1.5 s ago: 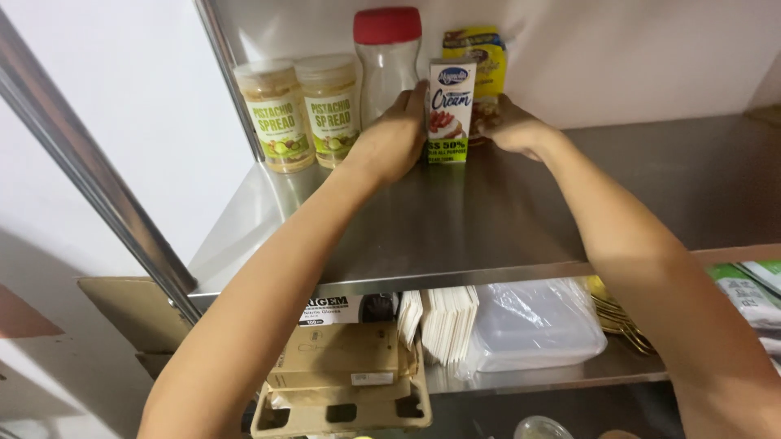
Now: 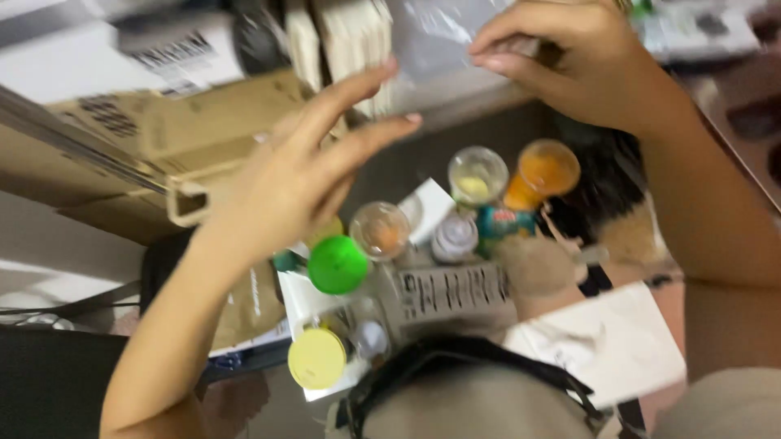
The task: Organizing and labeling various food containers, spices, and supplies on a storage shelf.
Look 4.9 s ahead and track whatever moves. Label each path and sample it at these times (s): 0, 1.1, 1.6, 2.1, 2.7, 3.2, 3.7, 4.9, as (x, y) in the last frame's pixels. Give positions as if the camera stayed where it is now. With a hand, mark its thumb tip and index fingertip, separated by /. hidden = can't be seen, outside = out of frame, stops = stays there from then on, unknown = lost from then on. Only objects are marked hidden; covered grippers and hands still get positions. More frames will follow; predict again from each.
squeeze bottle with dark sauce: (454, 238) (456, 233) outside outside outside stops
left hand: (346, 161)/(404, 115) (401, 205)/(433, 178) (379, 140)/(345, 50) (259, 40)/outside (309, 57)/outside (350, 139)/(361, 118) (423, 215)/(460, 182) (429, 224)/(439, 182)
right hand: (492, 62)/(486, 45) (470, 249)/(446, 196) outside outside outside outside (532, 214)/(519, 191) (448, 187)/(433, 164)

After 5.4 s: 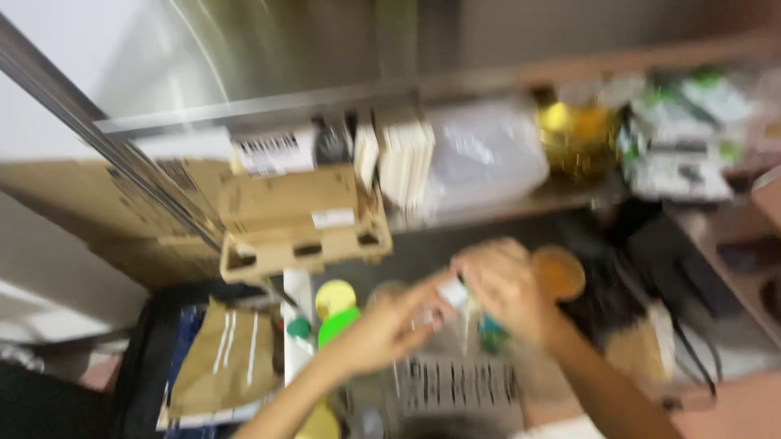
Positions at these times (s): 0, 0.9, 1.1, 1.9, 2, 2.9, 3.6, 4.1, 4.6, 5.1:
BBQ powder cup: (387, 298) (387, 298) (387, 298) (387, 298) (387, 298) (424, 288) outside outside outside outside
left hand: (436, 326)/(453, 274) (441, 312)/(449, 279) (433, 330)/(433, 299) (375, 298)/(405, 259) (383, 302)/(416, 269) (389, 291)/(393, 274) (578, 233)/(506, 87) outside outside outside
right hand: (469, 270)/(464, 263) (448, 320)/(415, 298) (448, 342)/(410, 329) (492, 297)/(493, 304) (491, 289)/(490, 302) (413, 321)/(433, 272) (600, 236)/(687, 102) outside outside outside

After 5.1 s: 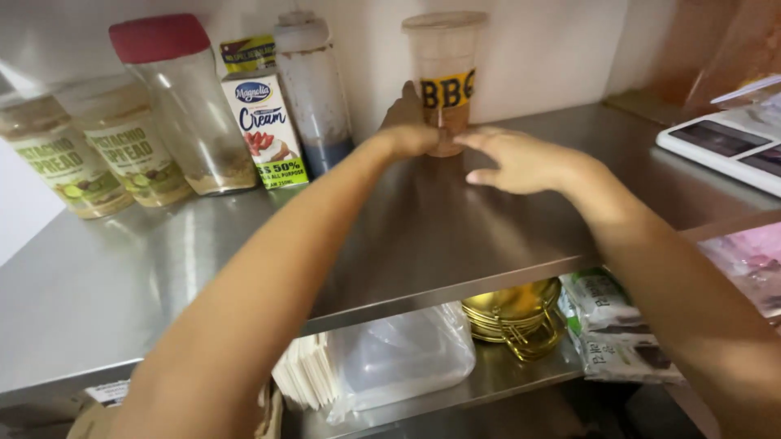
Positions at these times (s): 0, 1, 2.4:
BBQ powder cup: (445, 83) (425, 197) (425, 197)
clear cup of pale yellow powder: outside outside (727, 356)
left hand: (455, 137)/(404, 84) outside outside/(624, 362)
right hand: (470, 174)/(457, 137) (452, 204)/(445, 166) outside/(725, 418)

